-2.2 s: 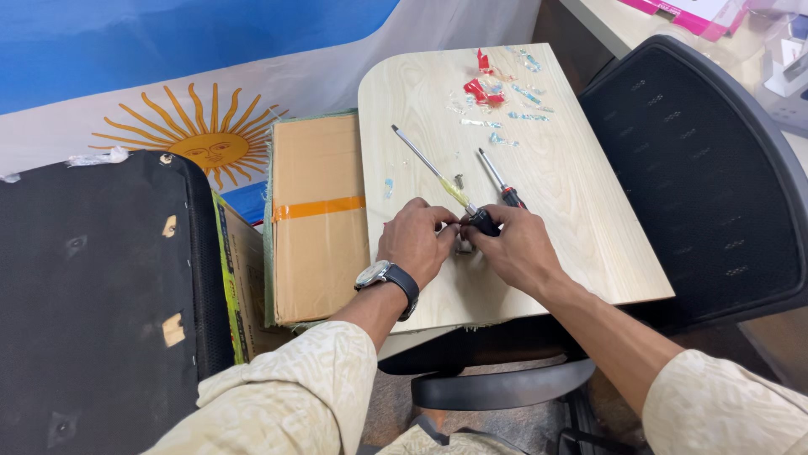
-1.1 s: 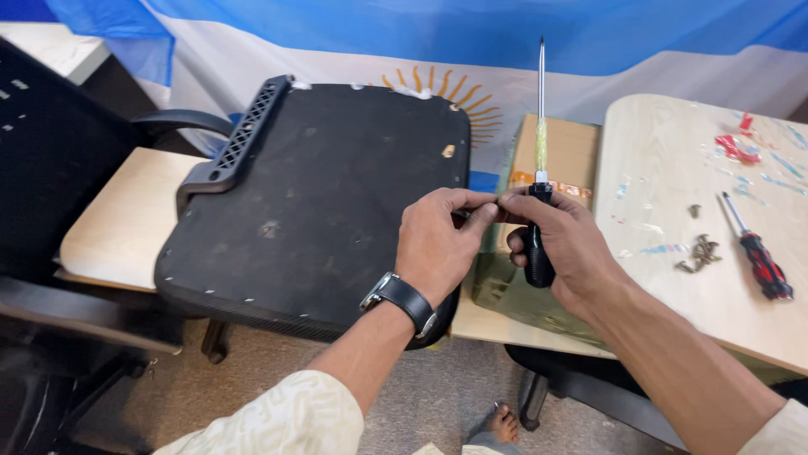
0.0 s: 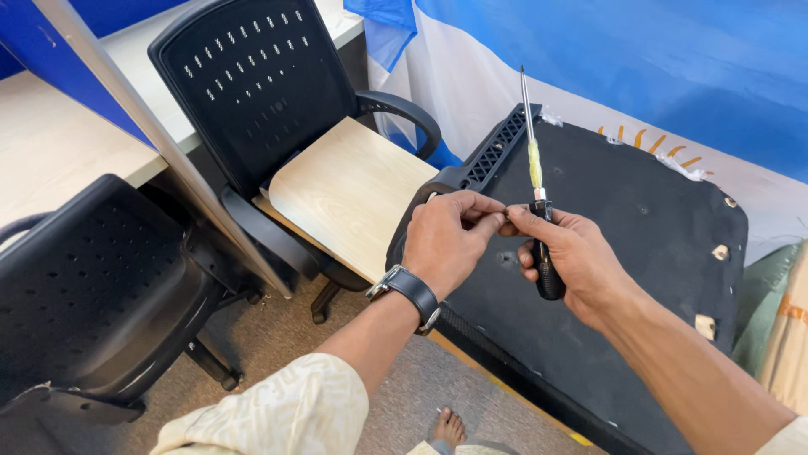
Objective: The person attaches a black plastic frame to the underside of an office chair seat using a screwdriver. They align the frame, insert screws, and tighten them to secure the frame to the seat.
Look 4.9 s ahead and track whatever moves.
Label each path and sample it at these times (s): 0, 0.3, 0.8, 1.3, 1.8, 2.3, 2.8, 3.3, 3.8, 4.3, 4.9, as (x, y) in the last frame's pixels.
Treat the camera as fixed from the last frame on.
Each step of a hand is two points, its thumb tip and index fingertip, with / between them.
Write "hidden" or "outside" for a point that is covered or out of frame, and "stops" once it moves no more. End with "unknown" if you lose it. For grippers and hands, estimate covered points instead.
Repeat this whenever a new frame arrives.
long screwdriver with black handle and yellow tape: (538, 190) (516, 161) (514, 146) (489, 154) (476, 151) (467, 151) (480, 148) (502, 134) (519, 104) (516, 91) (506, 96)
small metal screw: (505, 214) (489, 185) (483, 164) (462, 175) (459, 180) stops
left hand: (498, 216)/(498, 209) (483, 186)/(486, 180) (461, 154)/(468, 146) (461, 198)/(447, 159) (458, 200)/(443, 171) (458, 204)/(444, 170) (458, 203)/(448, 169) (475, 199)/(445, 158) (474, 202)/(460, 162) stops
right hand: (518, 208)/(506, 222) (499, 183)/(489, 189) (492, 164)/(490, 175) (469, 171)/(470, 188) (464, 172)/(471, 192) (459, 174)/(469, 194) (471, 176)/(475, 184) (513, 145)/(532, 144) (531, 84)/(558, 64) (529, 47)/(553, 34) (516, 59)/(533, 45)

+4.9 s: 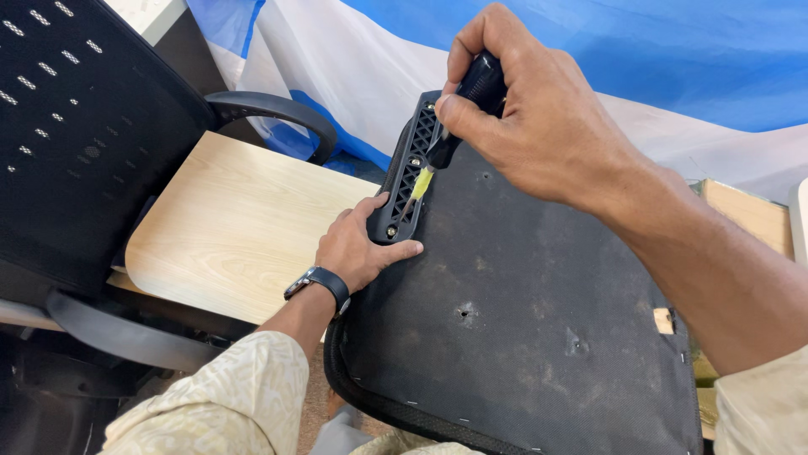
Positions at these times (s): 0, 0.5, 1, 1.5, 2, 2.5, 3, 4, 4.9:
long screwdriver with black handle and yellow tape: (441, 153) (438, 155) (434, 159) (419, 164) (408, 157) (406, 153) (372, 146) (349, 151) (366, 146)
small metal screw: (391, 231) (391, 231) (391, 231) (392, 231) (392, 230) (393, 230) (377, 231) (369, 228) (377, 234)
left hand: (421, 253)/(381, 199) (421, 251)/(382, 198) (421, 250)/(381, 198) (421, 250)/(381, 197) (422, 251)/(381, 196) (419, 255)/(385, 189) (409, 261)/(389, 185) (405, 259)/(387, 183) (401, 267)/(393, 185)
right hand: (445, 102)/(462, 78) (441, 104)/(457, 83) (437, 108)/(453, 87) (432, 109)/(403, 74) (387, 99)/(386, 69) (384, 99)/(370, 46) (364, 88)/(355, 33) (372, 88)/(350, 41) (368, 76)/(364, 39)

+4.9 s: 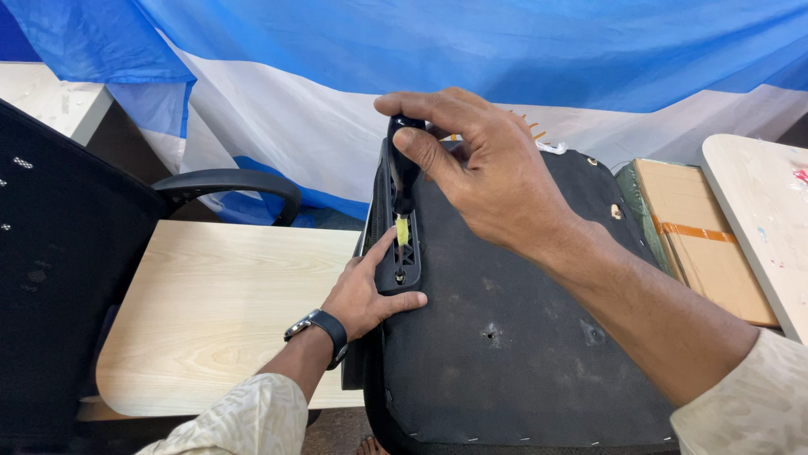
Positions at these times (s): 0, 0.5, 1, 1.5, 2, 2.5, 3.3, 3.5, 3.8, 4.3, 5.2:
long screwdriver with black handle and yellow tape: (403, 202) (398, 210) (397, 205) (396, 207) (393, 210) (410, 207) (406, 207) (401, 211) (402, 212) (414, 215) (407, 206)
left hand: (425, 303)/(392, 228) (426, 303)/(392, 228) (426, 302)/(393, 227) (425, 292)/(392, 228) (424, 292)/(389, 231) (424, 290)/(393, 225) (425, 291)/(392, 227) (424, 289)/(393, 227) (415, 288)/(392, 226) stops
right hand: (397, 142)/(381, 111) (392, 156)/(380, 134) (384, 155)/(371, 129) (394, 161)/(368, 128) (394, 160)/(361, 116) (411, 158)/(396, 115) (397, 156)/(383, 117) (410, 155)/(376, 113) (394, 170)/(383, 129) (388, 178)/(388, 123) (399, 154)/(399, 95)

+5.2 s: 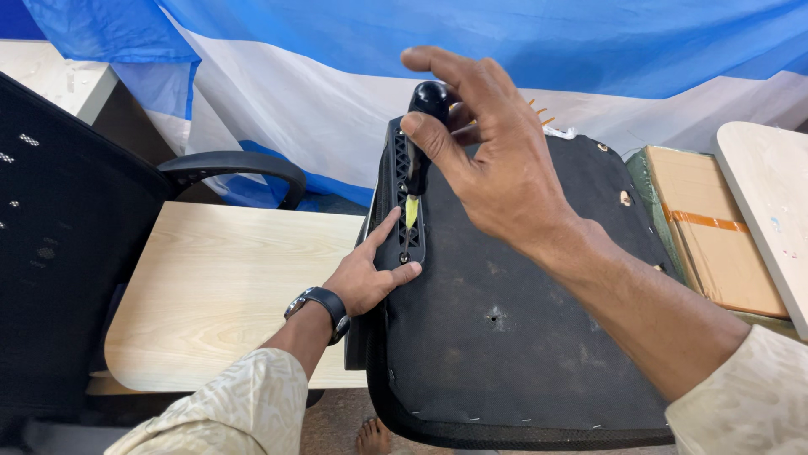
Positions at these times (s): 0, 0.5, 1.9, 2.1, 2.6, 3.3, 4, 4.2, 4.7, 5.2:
left hand: (420, 269)/(397, 207) (420, 270)/(398, 208) (416, 266)/(371, 218) (417, 268)/(372, 220) (416, 262)/(370, 224) (415, 261)/(373, 224) (411, 267)/(375, 220) (412, 265)/(374, 222) (413, 265)/(383, 231) (414, 263)/(365, 233)
right hand: (409, 128)/(410, 67) (396, 134)/(401, 95) (380, 154)/(395, 105) (420, 117)/(398, 74) (426, 128)/(398, 76) (422, 133)/(388, 78) (414, 153)/(378, 102) (399, 142)/(379, 94) (415, 143)/(394, 93) (400, 145)/(382, 97)

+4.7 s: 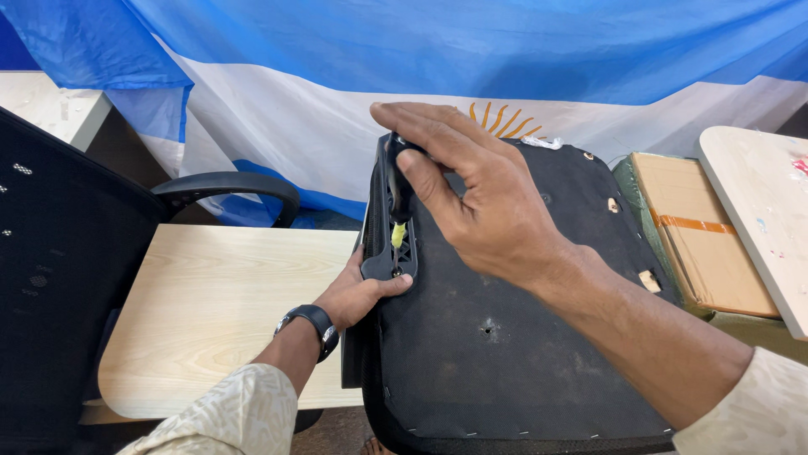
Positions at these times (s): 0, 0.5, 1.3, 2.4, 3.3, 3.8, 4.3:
long screwdriver with black handle and yellow tape: (400, 210) (399, 211) (410, 206) (414, 208) (419, 199) (403, 201) (419, 207)
left hand: (410, 279)/(380, 245) (411, 277)/(362, 248) (409, 278)/(375, 248) (410, 275)/(365, 247) (412, 275)/(369, 248) (411, 275)/(370, 249) (410, 276)/(379, 249)
right hand: (404, 166)/(383, 119) (390, 169)/(372, 123) (393, 168)/(399, 126) (391, 172)/(417, 119) (382, 156)/(413, 118) (365, 170)/(390, 117) (390, 163)/(421, 109)

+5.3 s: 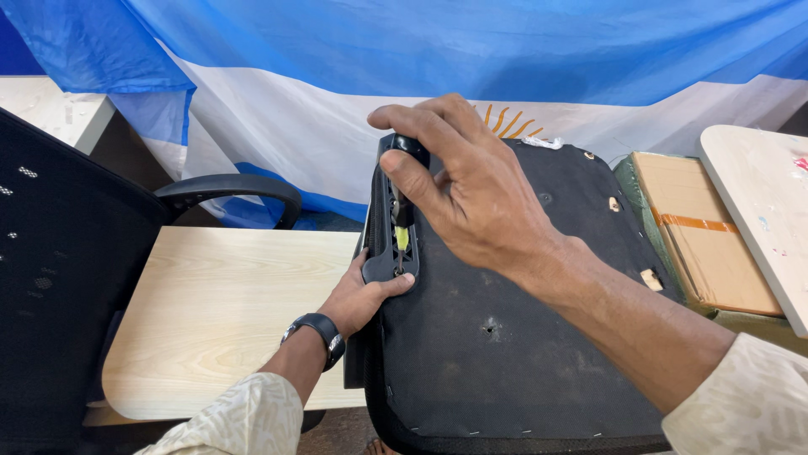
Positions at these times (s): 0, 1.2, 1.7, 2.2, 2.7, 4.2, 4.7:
long screwdriver with black handle and yellow tape: (401, 211) (407, 207) (410, 207) (407, 200) (413, 205) (544, 175) (605, 176)
small metal screw: (399, 272) (397, 270) hidden hidden hidden hidden (418, 264)
left hand: (412, 277)/(370, 251) (404, 276)/(373, 249) (399, 273)/(367, 251) (397, 274)/(365, 249) (401, 272)/(372, 253) (399, 272)/(363, 236) (503, 234)/(492, 197)
right hand: (386, 169)/(376, 121) (379, 172)/(393, 127) (391, 178)/(389, 110) (385, 159)/(380, 110) (388, 177)/(395, 117) (598, 120)/(621, 84) (644, 116)/(663, 70)

